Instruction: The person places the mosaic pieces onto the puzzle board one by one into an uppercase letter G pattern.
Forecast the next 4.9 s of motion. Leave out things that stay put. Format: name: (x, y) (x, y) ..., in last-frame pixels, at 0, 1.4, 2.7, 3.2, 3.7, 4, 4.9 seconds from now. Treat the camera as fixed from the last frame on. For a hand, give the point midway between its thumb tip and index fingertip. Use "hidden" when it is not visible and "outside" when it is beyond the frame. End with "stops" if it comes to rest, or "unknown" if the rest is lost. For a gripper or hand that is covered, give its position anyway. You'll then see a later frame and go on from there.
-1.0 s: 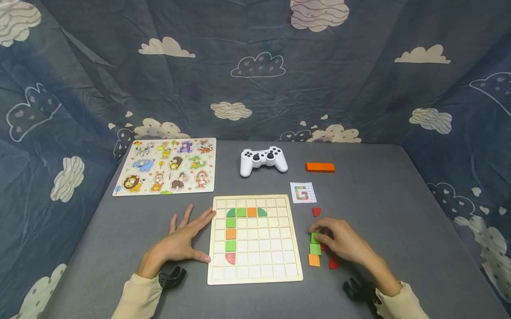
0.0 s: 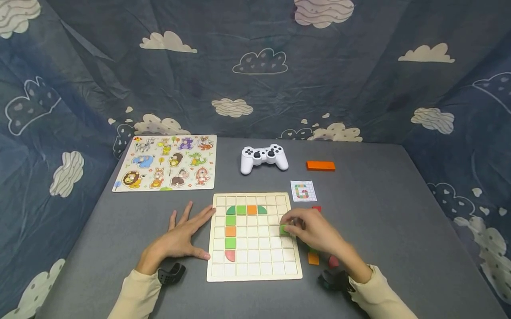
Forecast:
green square tile: (285, 229) (243, 253) (243, 256) (243, 256) (242, 255) (243, 251) (243, 251)
right hand: (289, 227) (248, 249) (249, 255) (249, 254) (249, 252) (249, 249) (291, 234)

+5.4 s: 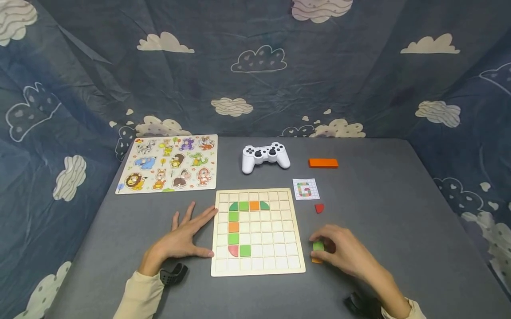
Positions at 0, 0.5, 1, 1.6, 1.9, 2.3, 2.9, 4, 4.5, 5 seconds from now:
orange square tile: (317, 259) (317, 259) (317, 256) (301, 249) (294, 245) (280, 245) (263, 247) (257, 250) stops
right hand: (316, 248) (319, 259) (319, 257) (305, 249) (298, 246) (283, 246) (266, 247) (260, 251) stops

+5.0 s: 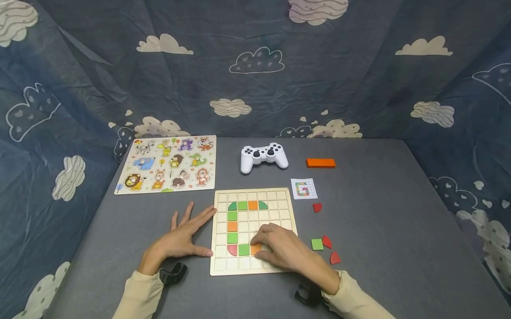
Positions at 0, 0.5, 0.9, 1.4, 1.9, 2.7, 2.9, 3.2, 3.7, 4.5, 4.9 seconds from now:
red quarter-circle tile: (317, 207) (317, 207) (317, 207) (317, 207) (317, 207) (318, 209) (318, 209) (315, 209) (300, 215) (276, 238) (270, 245)
right hand: (260, 249) (260, 249) (272, 238) (302, 215) (323, 210) (323, 210) (322, 210) (319, 210) (303, 218) (281, 239) (274, 244)

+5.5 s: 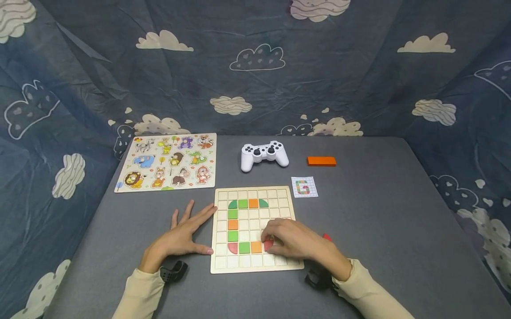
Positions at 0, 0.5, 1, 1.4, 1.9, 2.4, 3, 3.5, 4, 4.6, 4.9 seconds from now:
green square tile: (317, 243) (317, 243) (317, 243) (317, 243) (317, 243) (317, 243) (317, 243) (316, 241) (314, 240) (302, 236) (293, 235)
right hand: (272, 245) (271, 246) (270, 245) (272, 244) (295, 235) (314, 233) (323, 241) (323, 240) (321, 240) (308, 236) (300, 237)

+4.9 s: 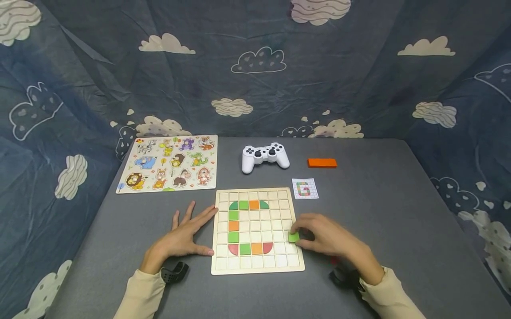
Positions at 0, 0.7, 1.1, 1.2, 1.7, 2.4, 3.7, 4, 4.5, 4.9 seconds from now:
green square tile: (294, 237) (277, 237) (271, 238) stops
right hand: (300, 238) (284, 238) (278, 238) (277, 237) (275, 237) (282, 234) (332, 242) (331, 243) stops

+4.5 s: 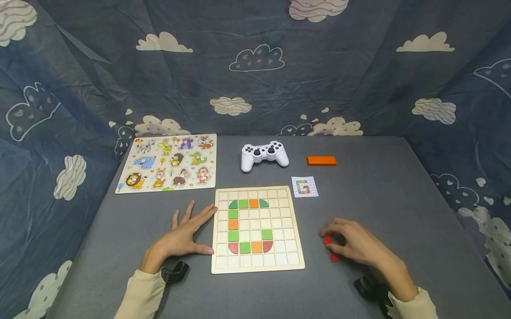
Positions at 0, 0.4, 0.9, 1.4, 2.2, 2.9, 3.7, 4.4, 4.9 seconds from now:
red quarter-circle tile: (327, 240) (323, 237) (303, 229) (281, 222) (265, 222) stops
right hand: (330, 241) (327, 239) (306, 231) (286, 224) (269, 223) (269, 223) (289, 227) (323, 242) (337, 252)

